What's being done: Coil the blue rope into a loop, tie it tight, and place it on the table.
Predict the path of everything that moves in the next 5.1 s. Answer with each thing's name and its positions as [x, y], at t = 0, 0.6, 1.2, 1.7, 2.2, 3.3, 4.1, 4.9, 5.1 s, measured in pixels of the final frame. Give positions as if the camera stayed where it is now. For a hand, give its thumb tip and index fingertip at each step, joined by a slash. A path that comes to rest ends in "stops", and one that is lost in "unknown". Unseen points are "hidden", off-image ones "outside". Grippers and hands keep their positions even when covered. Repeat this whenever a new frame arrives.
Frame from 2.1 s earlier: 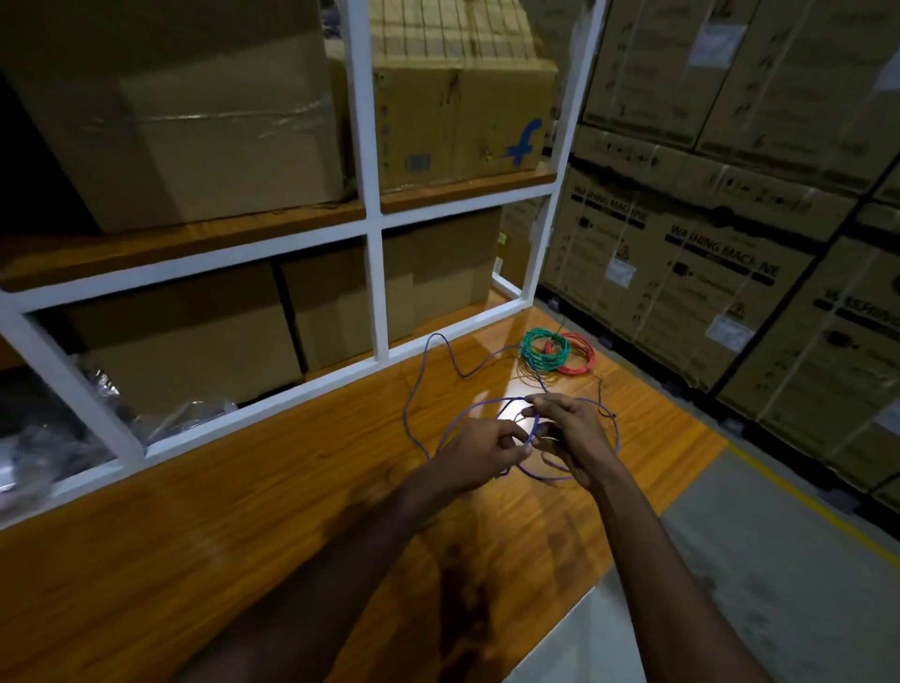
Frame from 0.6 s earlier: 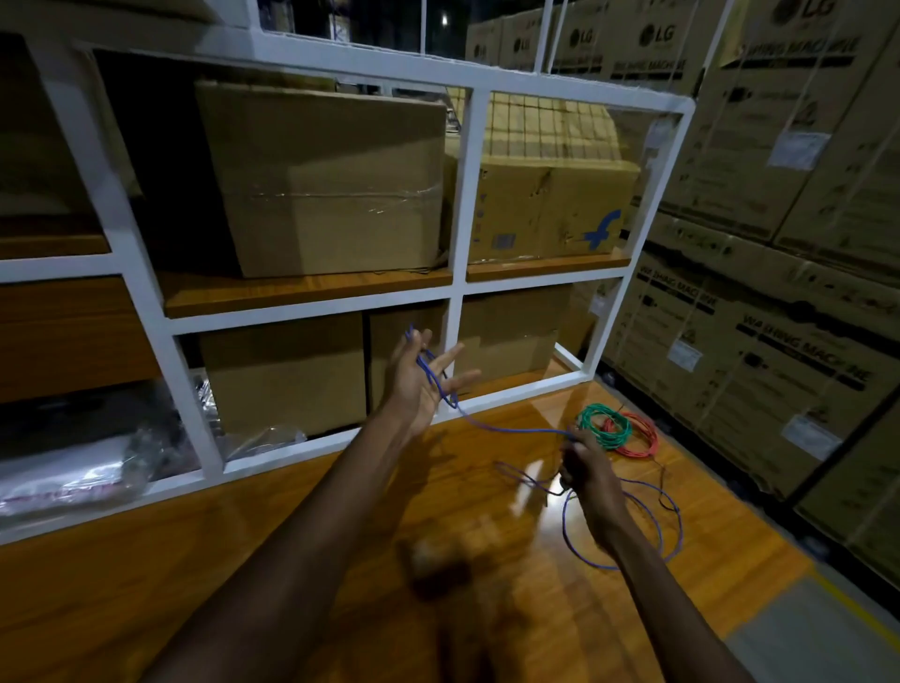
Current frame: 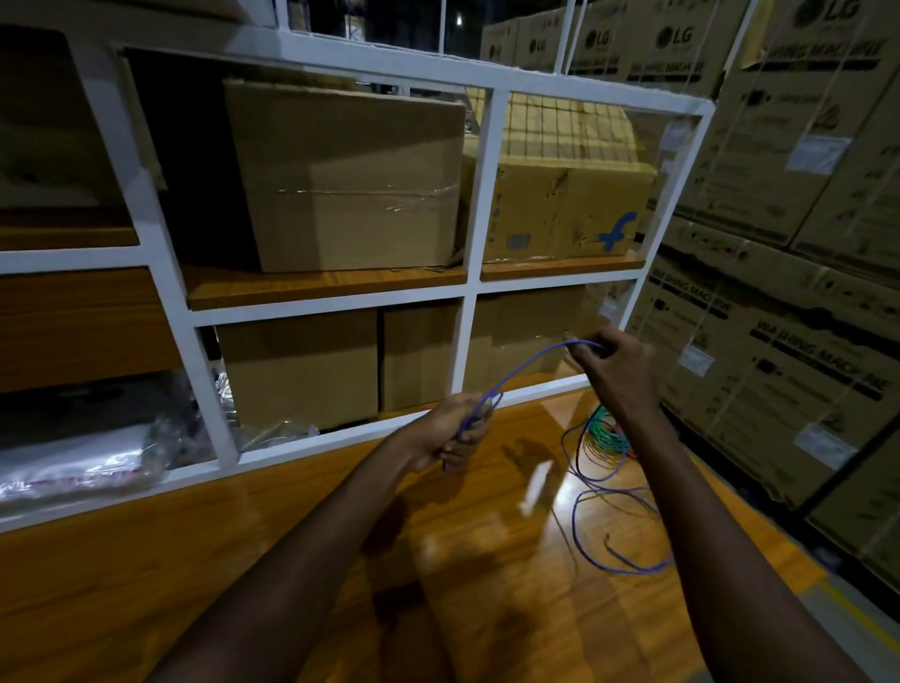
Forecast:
blue rope: [527, 369] [484, 374] [486, 442] [509, 429] [525, 394] [472, 393] [492, 404] [465, 385] [454, 374]
left hand: [494, 397]/[485, 424] [448, 334]/[446, 351] [458, 329]/[501, 335] [499, 376]/[498, 374] [514, 391]/[517, 416] [471, 348]/[486, 375] [501, 376]/[494, 402] [431, 339]/[427, 363] [417, 329]/[419, 351]
right hand: [564, 346]/[574, 354] [563, 443]/[573, 433] [554, 472]/[529, 468] [546, 407]/[572, 418] [580, 365]/[589, 387] [548, 406]/[536, 398] [544, 373]/[551, 384] [612, 443]/[618, 442] [612, 441]/[624, 452]

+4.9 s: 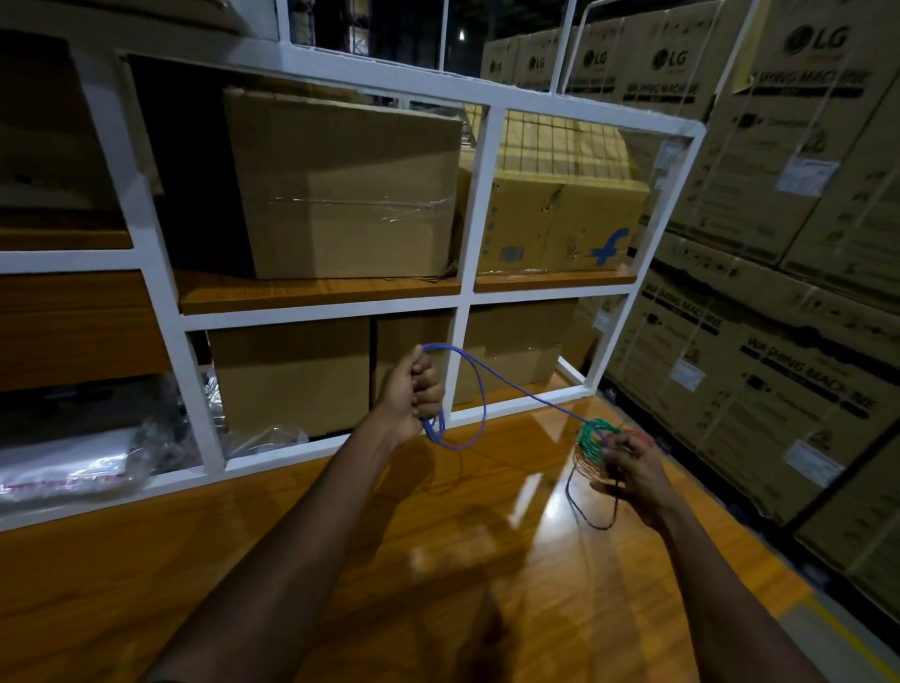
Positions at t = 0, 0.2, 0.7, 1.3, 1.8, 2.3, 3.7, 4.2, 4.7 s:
blue rope: [456, 396] [445, 384] [451, 389] [476, 422] [482, 437] [470, 415] [465, 388] [469, 396] [485, 412]
left hand: [422, 350]/[417, 374] [408, 339]/[410, 361] [458, 340]/[470, 367] [491, 385]/[489, 411] [492, 394]/[477, 420] [458, 362]/[449, 387] [456, 339]/[467, 357] [467, 350]/[476, 371] [496, 373]/[496, 394]
right hand: [600, 457]/[606, 456] [600, 455]/[612, 466] [550, 442]/[539, 441] [553, 384]/[555, 388] [561, 386]/[571, 391] [590, 452]/[597, 458] [559, 416]/[578, 415] [558, 385]/[573, 410] [551, 385]/[561, 411]

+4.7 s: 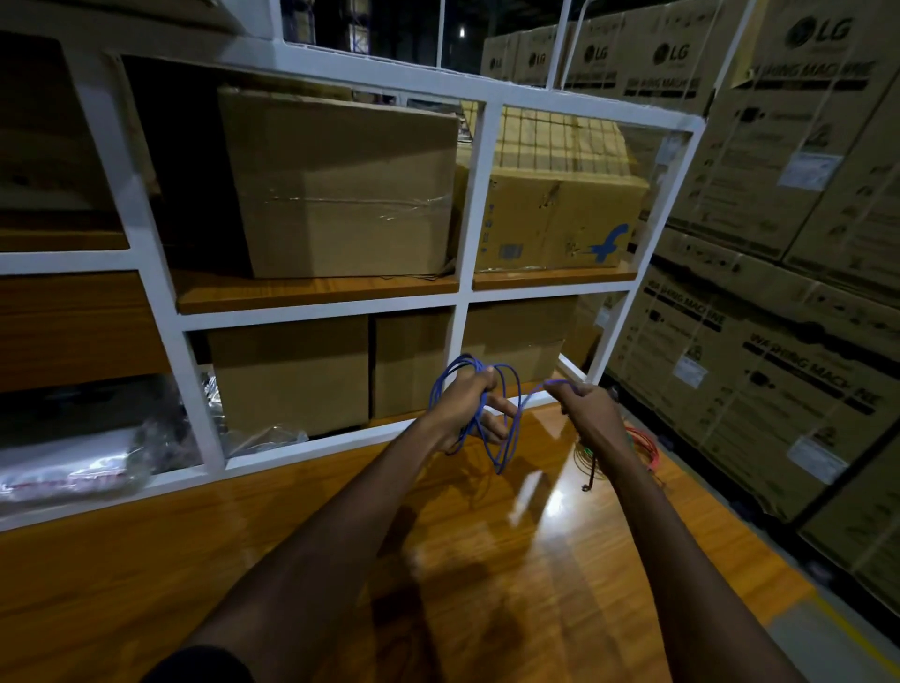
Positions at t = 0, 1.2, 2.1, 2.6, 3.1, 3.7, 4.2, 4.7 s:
blue rope: [482, 410] [511, 453] [527, 475] [603, 523] [638, 520] [634, 514] [626, 498] [617, 489]
left hand: [494, 371]/[493, 392] [518, 400]/[502, 424] [547, 441]/[516, 469] [629, 493]/[594, 526] [665, 496]/[636, 522] [646, 475]/[639, 504] [625, 484]/[614, 498] [623, 480]/[609, 491]
right hand: [550, 383]/[559, 408] [570, 436]/[571, 431] [557, 477]/[544, 422] [618, 529]/[628, 533] [643, 491]/[652, 515] [643, 492]/[642, 493] [653, 526]/[640, 491] [662, 497]/[676, 507]

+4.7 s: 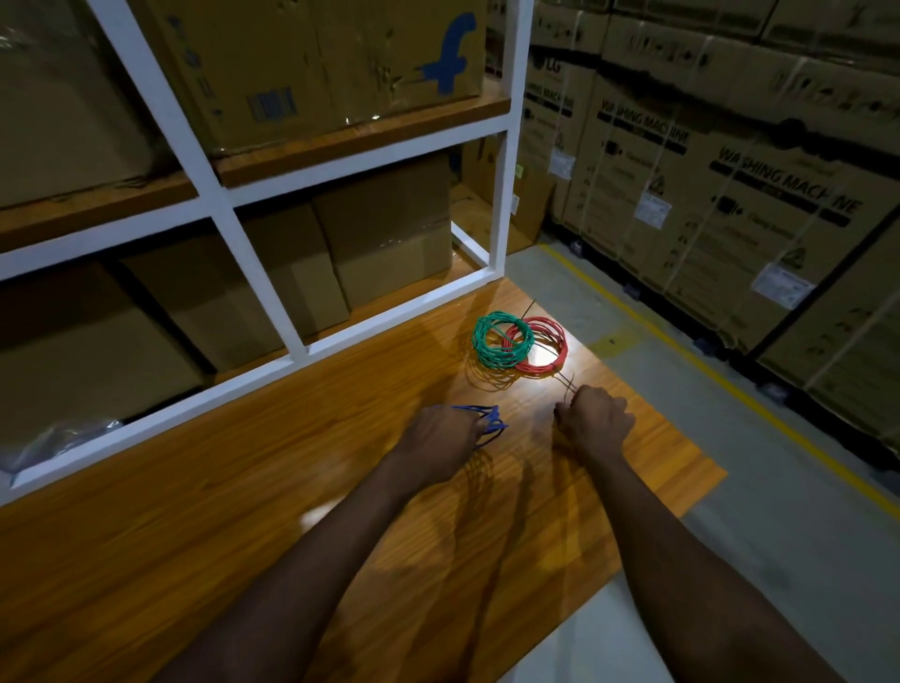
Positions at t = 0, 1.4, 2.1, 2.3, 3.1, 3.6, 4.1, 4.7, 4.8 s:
blue rope: [478, 424] [525, 482] [518, 500] [521, 503] [493, 526] stops
black zip tie: [567, 396] [573, 525] [549, 507] [573, 525] [562, 545] [569, 555] stops
left hand: [483, 414]/[472, 425] [525, 485]/[516, 504] [536, 516]/[539, 492] [542, 521]/[546, 499] [547, 545]/[544, 533] [551, 537]/[539, 525] [549, 545]/[541, 535] [554, 531]/[542, 522] [553, 532]/[540, 521]
right hand: [561, 402]/[578, 409] [597, 554]/[599, 572] [556, 528]/[565, 530] [589, 522]/[606, 498] [564, 543]/[557, 543] [583, 550]/[587, 537] [571, 545]/[568, 542] [583, 548]/[581, 547] [586, 546]/[584, 546]

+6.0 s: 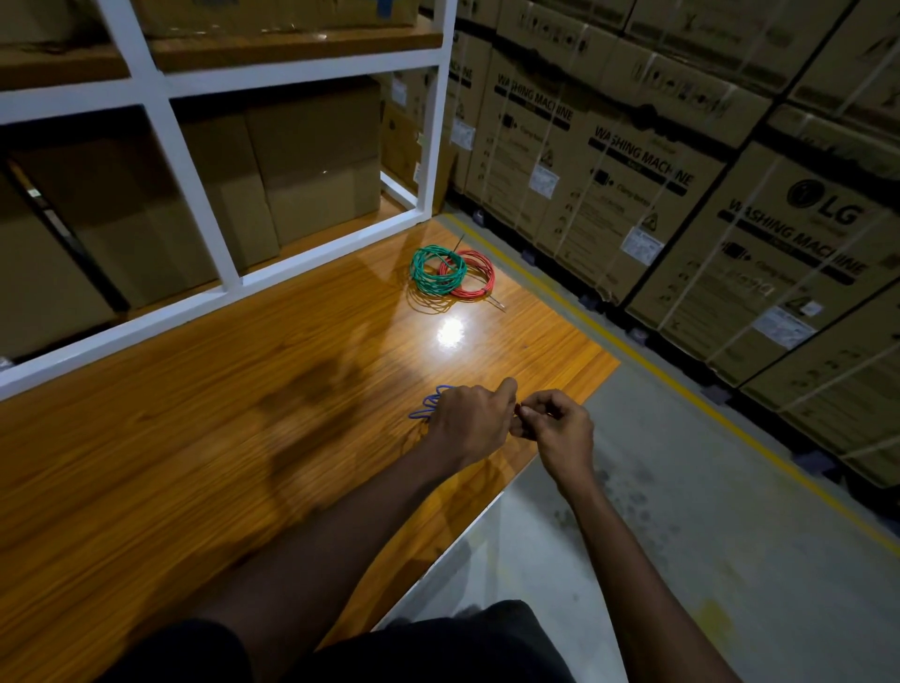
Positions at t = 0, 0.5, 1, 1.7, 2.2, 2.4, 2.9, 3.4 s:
blue rope: [450, 401] [449, 403] [451, 403] [449, 394] [451, 384] [450, 380] [449, 353] [453, 337]
black zip tie: [516, 410] [516, 409] [527, 394] [524, 403] [518, 404] [512, 407] [510, 385] [518, 370]
left hand: [506, 405]/[498, 397] [511, 403]/[503, 390] [500, 393]/[493, 388] [493, 410]/[486, 403] [490, 407]/[483, 396] [481, 412]/[476, 400] [445, 403]/[446, 396] [458, 384]/[454, 380]
right hand: [525, 410]/[524, 409] [522, 402]/[522, 403] [551, 395]/[551, 395] [542, 404]/[546, 407] [536, 408]/[540, 411] [534, 413]/[535, 414] [543, 389]/[539, 384] [552, 366]/[550, 360]

